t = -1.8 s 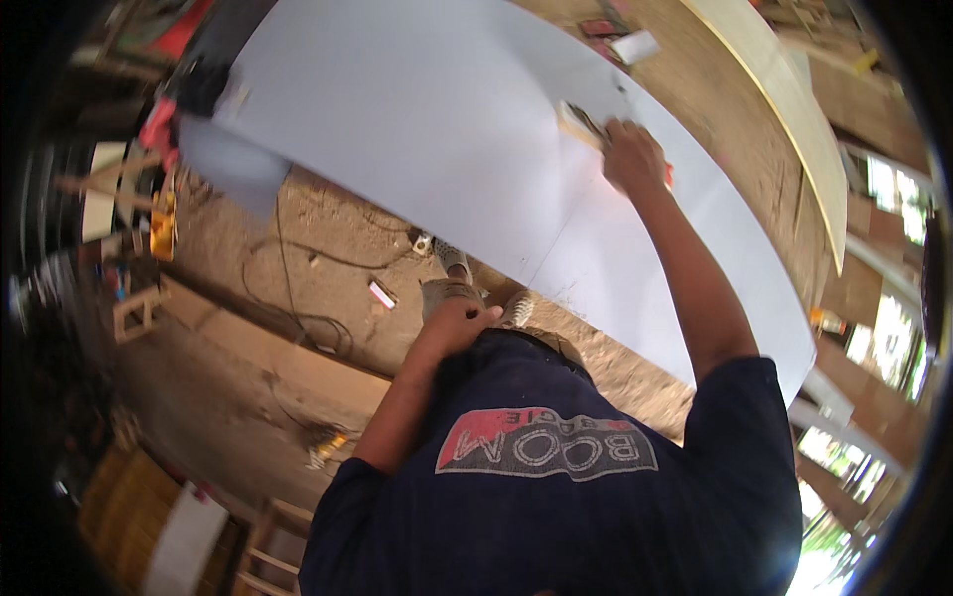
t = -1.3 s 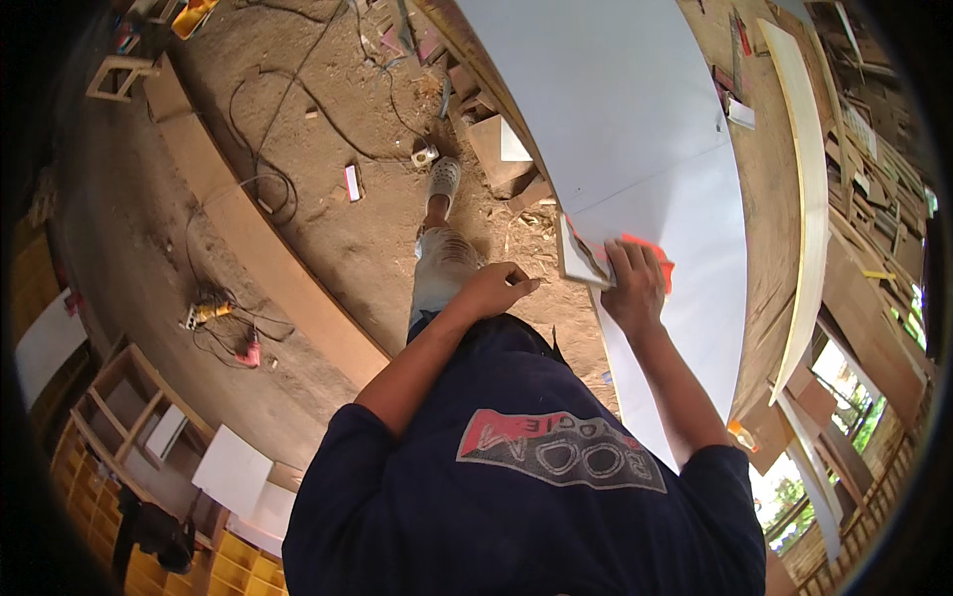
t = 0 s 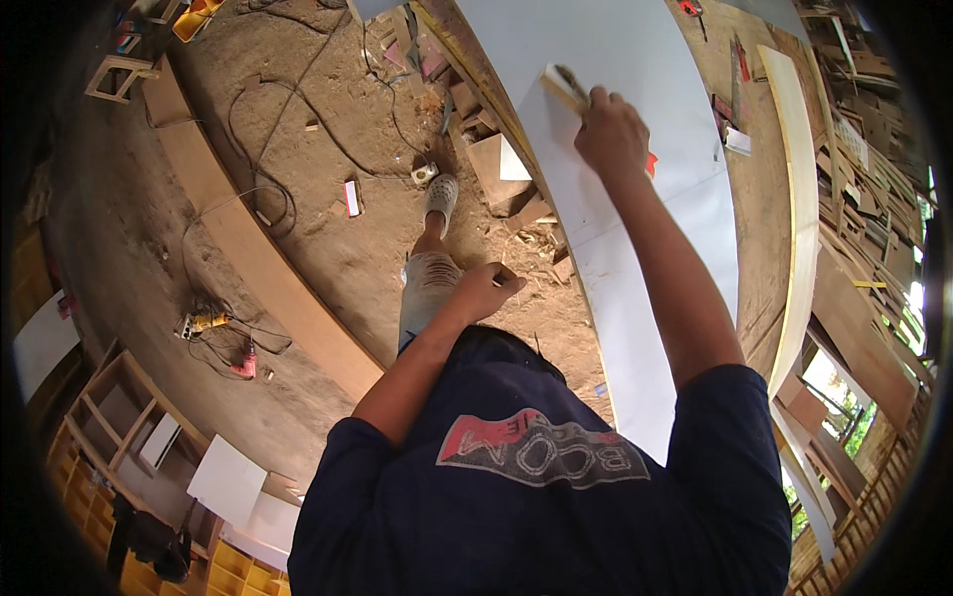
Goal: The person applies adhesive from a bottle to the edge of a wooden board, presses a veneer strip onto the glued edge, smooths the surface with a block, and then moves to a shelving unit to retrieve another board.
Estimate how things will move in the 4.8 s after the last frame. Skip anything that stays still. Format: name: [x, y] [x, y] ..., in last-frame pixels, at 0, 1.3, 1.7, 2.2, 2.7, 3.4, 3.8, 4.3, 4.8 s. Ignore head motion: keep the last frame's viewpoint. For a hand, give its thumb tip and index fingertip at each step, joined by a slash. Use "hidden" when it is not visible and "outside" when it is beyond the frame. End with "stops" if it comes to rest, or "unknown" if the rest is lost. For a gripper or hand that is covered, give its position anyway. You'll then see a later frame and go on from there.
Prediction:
white-faced wooden block with orange utility knife: [599, 122] [580, 164] [582, 101] [576, 175] [644, 160] [583, 201] [662, 183] [699, 176] [605, 270]
left hand: [523, 283]/[511, 281] [500, 249]/[489, 255] [517, 224]/[506, 221] [528, 145]/[542, 131] [623, 115]/[628, 120] [564, 189]/[576, 190] [650, 170]/[652, 171] [693, 166]/[692, 166] [588, 266]/[598, 264]
right hand: [592, 116]/[595, 103] [581, 174]/[575, 153] [575, 106]/[579, 93] [554, 169]/[562, 158] [633, 151]/[641, 142] [573, 217]/[579, 213] [653, 198]/[656, 195] [688, 189]/[693, 183] [592, 293]/[612, 279]

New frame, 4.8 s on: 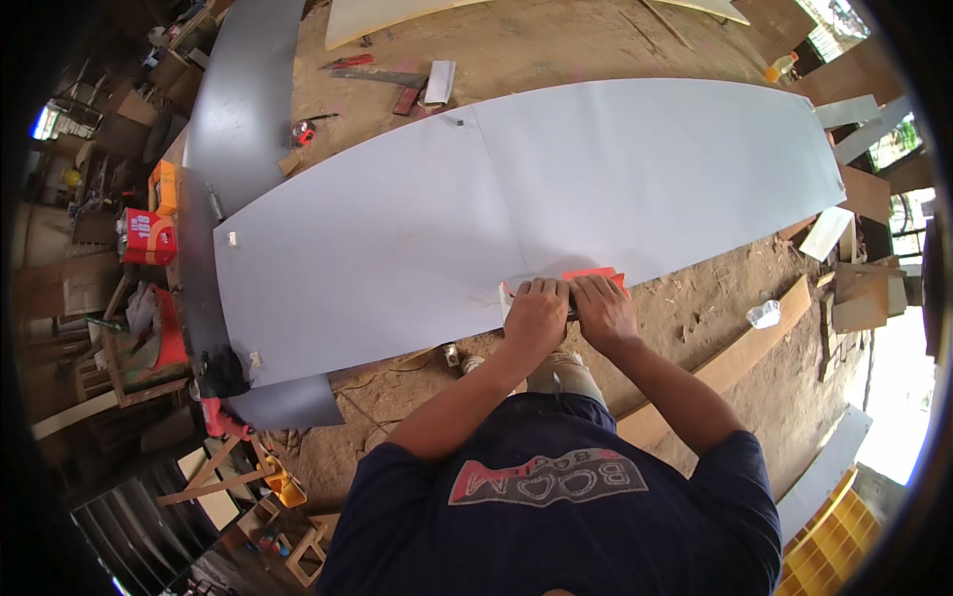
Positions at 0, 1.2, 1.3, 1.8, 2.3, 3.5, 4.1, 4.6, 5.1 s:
long plywood board with grey laminate face: [491, 206] [491, 206] [491, 206] [491, 206] [493, 216] [513, 205] [545, 78] [524, 54] [590, 39]
white-faced wooden block with orange utility knife: [563, 295] [532, 121] [547, 108] [579, 67] [579, 67] [579, 67] [579, 67] hidden hidden
left hand: [558, 304]/[558, 292] [518, 127]/[510, 112] [509, 169]/[500, 154] [405, 359]/[423, 360] [410, 342]/[426, 350] [283, 365]/[302, 340] [207, 222]/[190, 230] [222, 120]/[194, 102] [214, 119]/[188, 105]
right hand: [583, 304]/[574, 282] [542, 134]/[538, 128] [568, 121]/[563, 113] [577, 119]/[578, 90] [649, 264]/[632, 270] [781, 156]/[755, 165] [740, 26]/[719, 56] outside/[681, 10] outside

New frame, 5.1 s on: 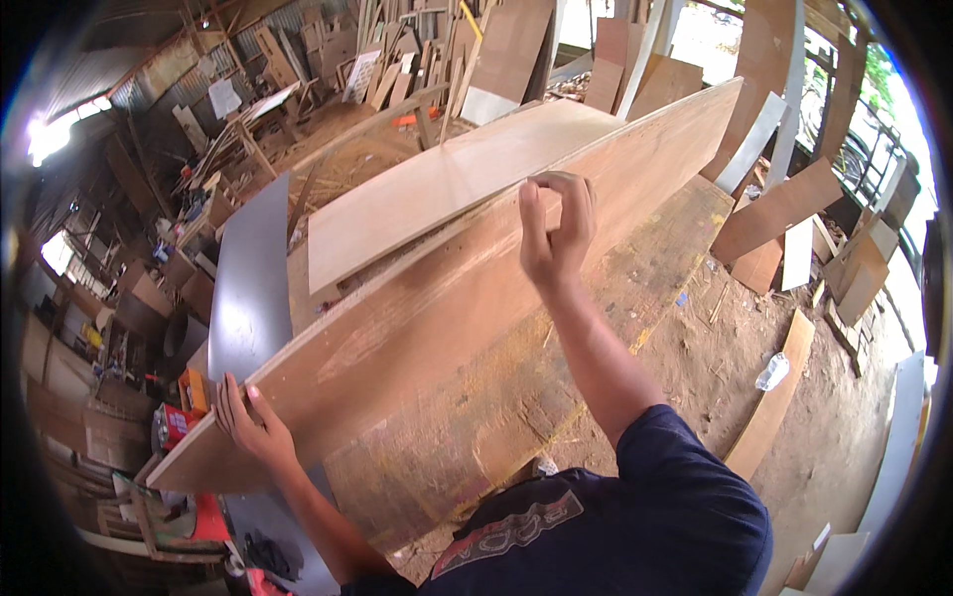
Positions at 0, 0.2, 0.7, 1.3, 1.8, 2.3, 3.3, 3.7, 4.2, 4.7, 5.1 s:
long plywood board with grey laminate face: [454, 305] [474, 294] [465, 299] [468, 288] [464, 287] [449, 287] [390, 344] [386, 353] [402, 341] [447, 331] [472, 320]
left hand: [248, 390]/[228, 376] [254, 395]/[231, 380] [260, 399]/[231, 382] [262, 397]/[226, 380] [264, 397]/[228, 380] [263, 397]/[225, 381] [271, 389]/[232, 374] [273, 391]/[231, 377] [273, 402]/[233, 385] [285, 434]/[239, 417] [285, 447]/[239, 432]
right hand: [523, 190]/[536, 181] [466, 174]/[480, 155] [453, 178]/[469, 169] [428, 174]/[457, 185] [432, 173]/[464, 187] [433, 168]/[460, 187] [452, 153]/[467, 167] [460, 149]/[471, 165] [466, 159]/[464, 174] [599, 164]/[606, 162] [610, 173]/[608, 166]

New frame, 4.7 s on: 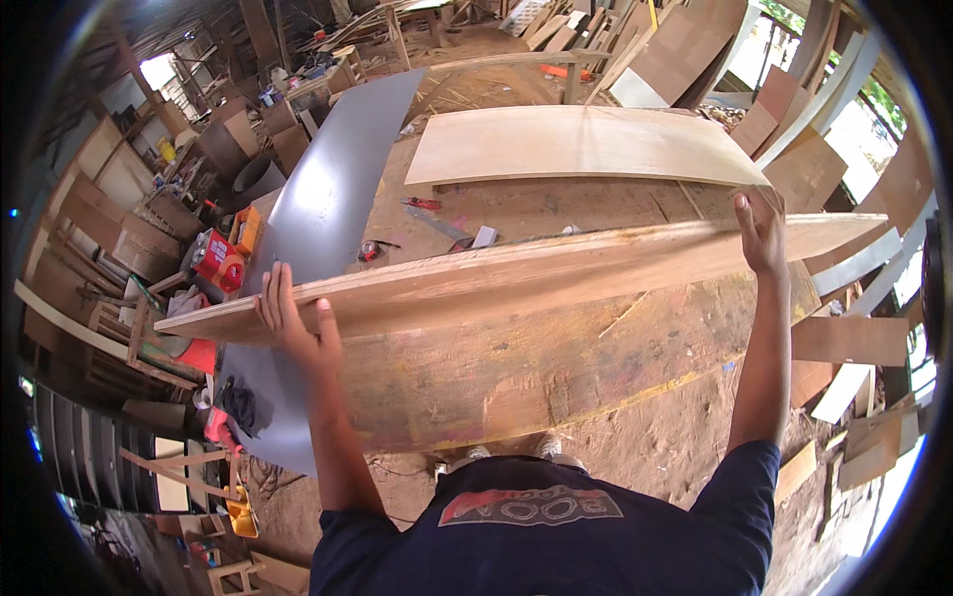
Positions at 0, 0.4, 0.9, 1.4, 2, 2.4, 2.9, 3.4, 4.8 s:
long plywood board with grey laminate face: [529, 276] [583, 272] [574, 266] [439, 356] [626, 378] [737, 417] [709, 491] [575, 550] [577, 449]
left hand: [324, 301]/[286, 266] [319, 313]/[279, 281] [319, 307]/[262, 279] [232, 370]/[207, 342] [235, 434]/[228, 417] [253, 520]/[238, 510] outside [322, 560]/[316, 548] [471, 469]/[435, 483]
right hand: [737, 196]/[742, 198] [743, 210]/[741, 204] [711, 252]/[723, 215] [741, 307]/[748, 279] [766, 340]/[763, 309] [833, 347]/[822, 332] [813, 412]/[812, 408] [764, 465]/[759, 456] [699, 414]/[699, 413]

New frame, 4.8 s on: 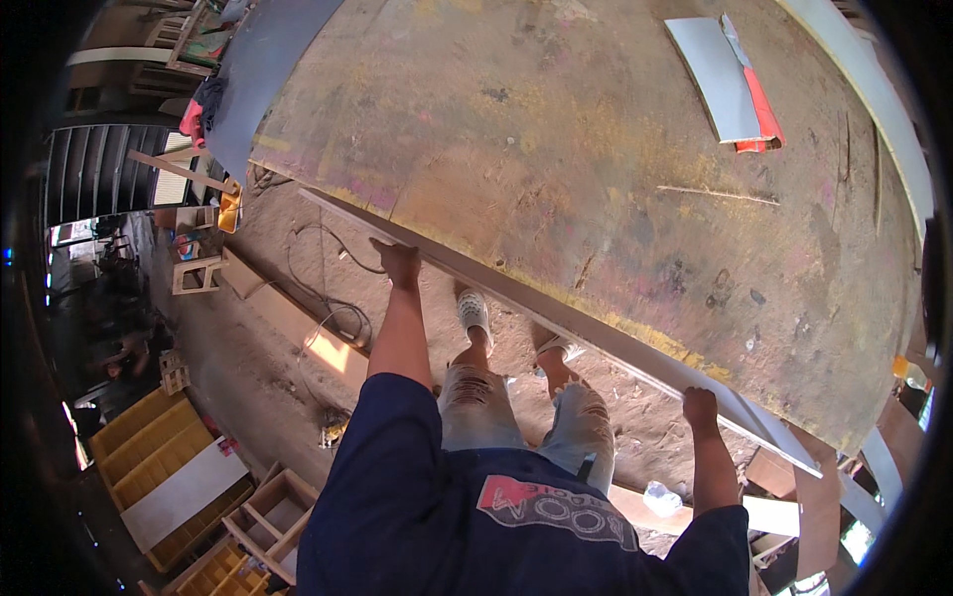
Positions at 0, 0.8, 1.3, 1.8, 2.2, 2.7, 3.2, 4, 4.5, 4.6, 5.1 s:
long plywood board with grey laminate face: [543, 308] hidden hidden [610, 325] [626, 336] hidden hidden [548, 288] [469, 277] [463, 277] [375, 240]
left hand: [416, 243]/[369, 237] [428, 439]/[408, 421] [416, 461]/[407, 447] [419, 462]/[411, 447] [455, 501]/[444, 489] [503, 522]/[491, 512] [523, 522]/[511, 514] [554, 519]/[545, 517] [465, 512]/[462, 510] [463, 513]/[460, 511] [447, 504]/[456, 505]

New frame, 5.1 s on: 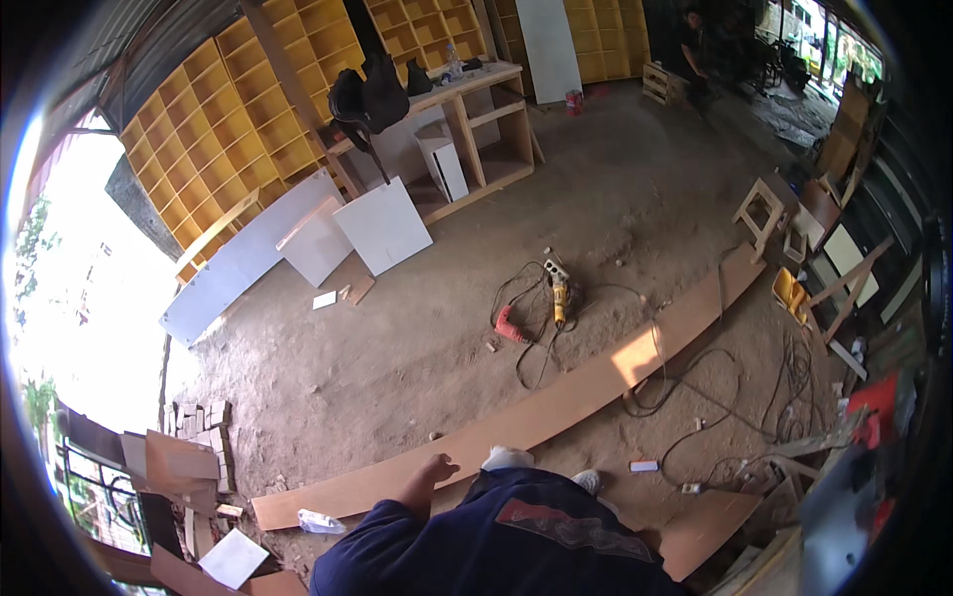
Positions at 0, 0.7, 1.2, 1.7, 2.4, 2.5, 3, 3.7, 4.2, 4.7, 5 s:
long plywood board with grey laminate face: [692, 539] outside stops
left hand: [460, 470]/[449, 461] [507, 395]/[495, 397] [543, 264]/[535, 265] [592, 251]/[581, 257] [644, 230]/[634, 235] [641, 223]/[632, 229] [621, 210]/[612, 221] [617, 171]/[611, 186] [617, 217]/[621, 232] [555, 204]/[556, 217] [540, 242]/[547, 254]
right hand: [626, 534]/[633, 534] [664, 439]/[665, 436] [684, 373]/[685, 371] [728, 304]/[725, 301] [742, 235]/[745, 242] [740, 219]/[742, 225] [687, 166]/[689, 169] [609, 135]/[610, 137] [585, 144]/[583, 146] [550, 158]/[545, 160] [490, 187]/[487, 190]

